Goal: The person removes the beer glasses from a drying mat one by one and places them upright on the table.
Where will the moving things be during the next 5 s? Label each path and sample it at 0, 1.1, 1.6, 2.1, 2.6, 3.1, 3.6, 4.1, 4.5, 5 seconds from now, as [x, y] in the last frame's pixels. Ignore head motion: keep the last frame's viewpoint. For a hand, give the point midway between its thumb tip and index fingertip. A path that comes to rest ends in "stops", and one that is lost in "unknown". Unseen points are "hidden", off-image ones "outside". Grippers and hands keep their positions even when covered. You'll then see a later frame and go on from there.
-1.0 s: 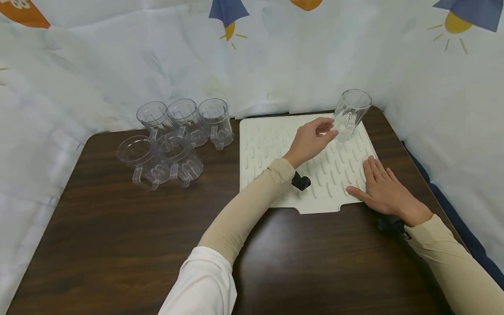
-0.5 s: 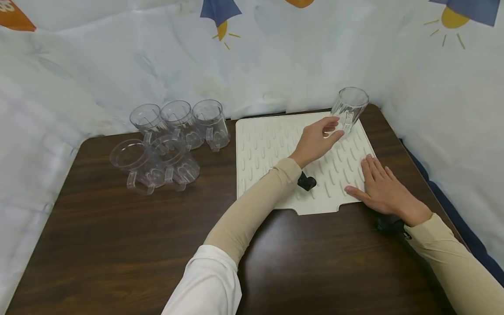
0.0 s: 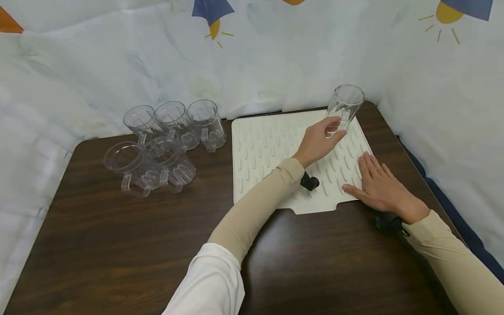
clear beer glass with handle: [343, 109] [342, 112] [338, 111] [331, 110] [322, 111] [308, 117] [301, 121] [289, 126] [279, 130] [268, 133]
left hand: [338, 123] [330, 130] [323, 131] [316, 133] [306, 135] [294, 141] [286, 146] [277, 151] [268, 156] [259, 160]

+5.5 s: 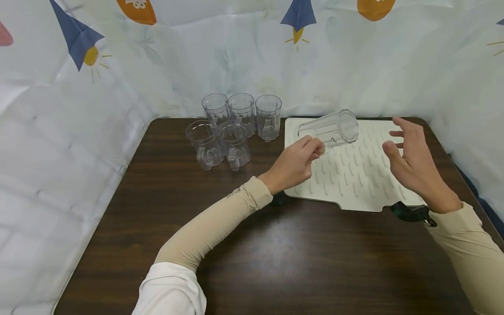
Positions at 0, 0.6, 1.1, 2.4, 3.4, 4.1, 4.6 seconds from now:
clear beer glass with handle: [328, 130] [320, 132] [314, 134] [311, 138] [309, 143] [314, 140] [318, 138]
left hand: [311, 153] [300, 155] [299, 159] [302, 164] [300, 170] [297, 156] [280, 159]
right hand: [384, 127] [365, 127] [350, 131] [332, 136] [325, 141] [330, 139] [335, 137]

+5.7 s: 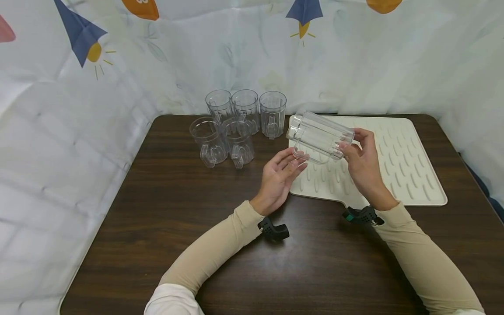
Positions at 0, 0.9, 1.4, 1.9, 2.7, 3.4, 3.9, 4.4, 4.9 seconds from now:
clear beer glass with handle: [321, 136] [319, 132] [320, 128] [320, 127] [319, 123] [311, 120] [305, 120] [296, 124] [288, 128]
left hand: [291, 156] [293, 149] [295, 144] [296, 142] [293, 139] [288, 137] [283, 140] [279, 144] [274, 150]
right hand: [341, 136] [337, 132] [338, 130] [337, 129] [345, 127] [366, 132] [383, 136] [399, 143] [408, 155]

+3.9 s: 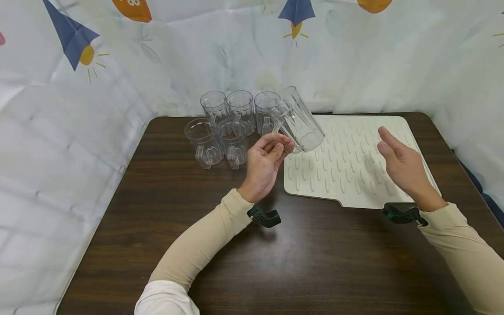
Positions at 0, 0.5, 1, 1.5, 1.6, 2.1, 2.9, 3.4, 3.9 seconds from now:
clear beer glass with handle: [298, 120] [290, 124] [282, 128] [273, 133] [270, 134] [264, 138] [263, 142] [262, 145] [262, 147]
left hand: [277, 140] [274, 145] [269, 150] [263, 154] [261, 155] [256, 155] [255, 159] [254, 162] [254, 166]
right hand: [377, 134] [393, 142] [401, 153] [416, 167] [417, 169] [418, 175] [415, 181] stops

